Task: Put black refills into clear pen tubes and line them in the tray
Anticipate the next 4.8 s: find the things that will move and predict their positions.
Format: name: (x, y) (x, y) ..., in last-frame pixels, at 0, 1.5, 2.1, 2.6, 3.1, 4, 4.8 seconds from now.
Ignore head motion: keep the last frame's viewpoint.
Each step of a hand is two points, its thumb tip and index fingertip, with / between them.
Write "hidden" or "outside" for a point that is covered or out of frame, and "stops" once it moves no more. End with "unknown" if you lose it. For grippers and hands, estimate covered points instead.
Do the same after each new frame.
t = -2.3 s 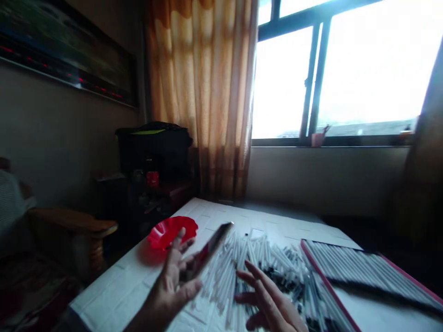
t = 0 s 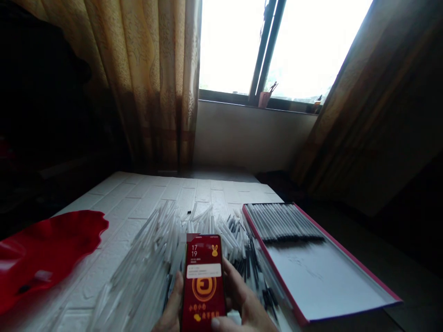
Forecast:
smartphone: (204, 284) (203, 290) (204, 295) (206, 298) (208, 299) (207, 299) (204, 297)
right hand: (216, 324)/(211, 254) (219, 300)/(221, 255) (220, 279)/(217, 257) (216, 286)/(213, 257) (213, 288)/(212, 257) (213, 324)/(219, 254) outside/(216, 256)

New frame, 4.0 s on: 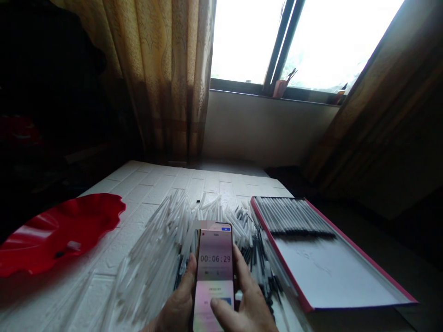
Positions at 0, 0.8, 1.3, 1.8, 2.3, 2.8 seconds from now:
left hand: (200, 252)/(237, 266) (197, 252)/(239, 273) (198, 251)/(241, 273) (199, 254)/(238, 268) (197, 255)/(235, 268) (199, 252)/(240, 275)
right hand: (221, 299)/(227, 240) (228, 323)/(224, 242) (231, 325)/(223, 240) (214, 313)/(225, 239) (212, 307)/(225, 239) (224, 318)/(222, 240)

